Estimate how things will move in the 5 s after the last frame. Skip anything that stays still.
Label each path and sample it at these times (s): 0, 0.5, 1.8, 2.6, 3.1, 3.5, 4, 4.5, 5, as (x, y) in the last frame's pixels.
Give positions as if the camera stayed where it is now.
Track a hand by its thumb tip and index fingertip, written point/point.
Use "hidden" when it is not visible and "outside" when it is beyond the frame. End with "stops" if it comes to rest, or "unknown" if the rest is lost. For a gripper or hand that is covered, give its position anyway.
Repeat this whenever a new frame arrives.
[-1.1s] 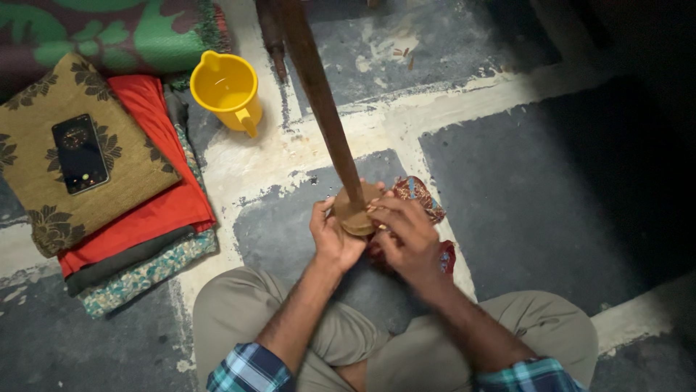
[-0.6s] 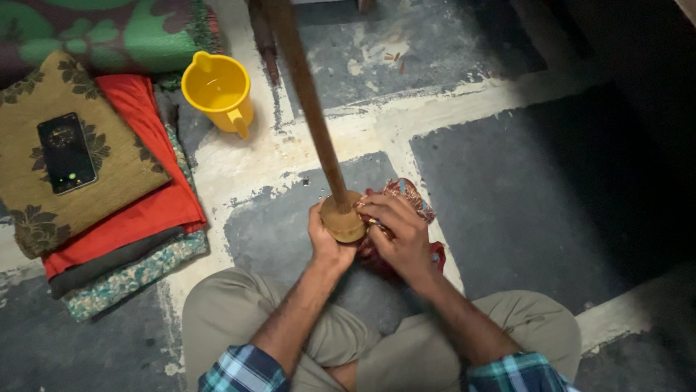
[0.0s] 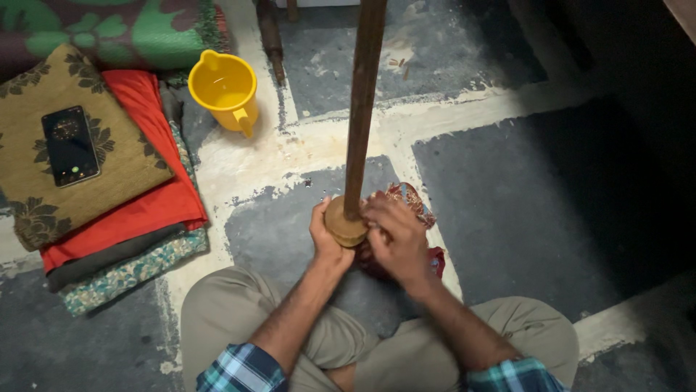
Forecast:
wooden masher with long handle and round head: (360, 122) (342, 125) (366, 131) (344, 131) (345, 130) (352, 127) (280, 128) (382, 125) (359, 125)
left hand: (323, 200)/(352, 198) (324, 200)/(350, 197) (326, 200)/(352, 198) (323, 200)/(354, 200) (323, 198)/(356, 198) (326, 198)/(363, 187) (335, 204)/(360, 201) stops
right hand: (375, 227)/(365, 212) (381, 221)/(372, 204) (374, 233)/(364, 218) (359, 254)/(350, 238) (359, 256)/(350, 239) (379, 224)/(370, 206) (380, 217)/(371, 200) (380, 216)/(377, 191) (358, 254)/(350, 234)

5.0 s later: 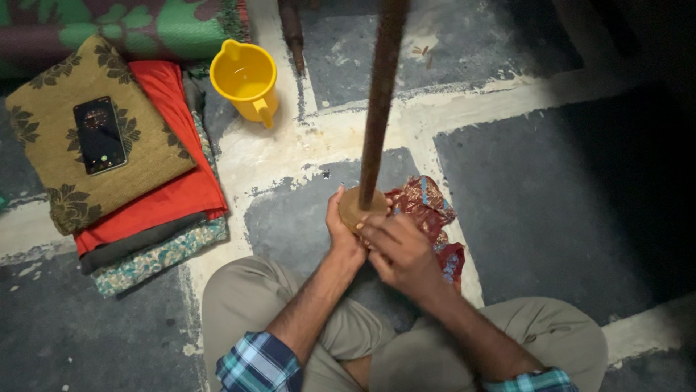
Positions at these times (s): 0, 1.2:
wooden masher with long handle and round head: (377, 115) (392, 114)

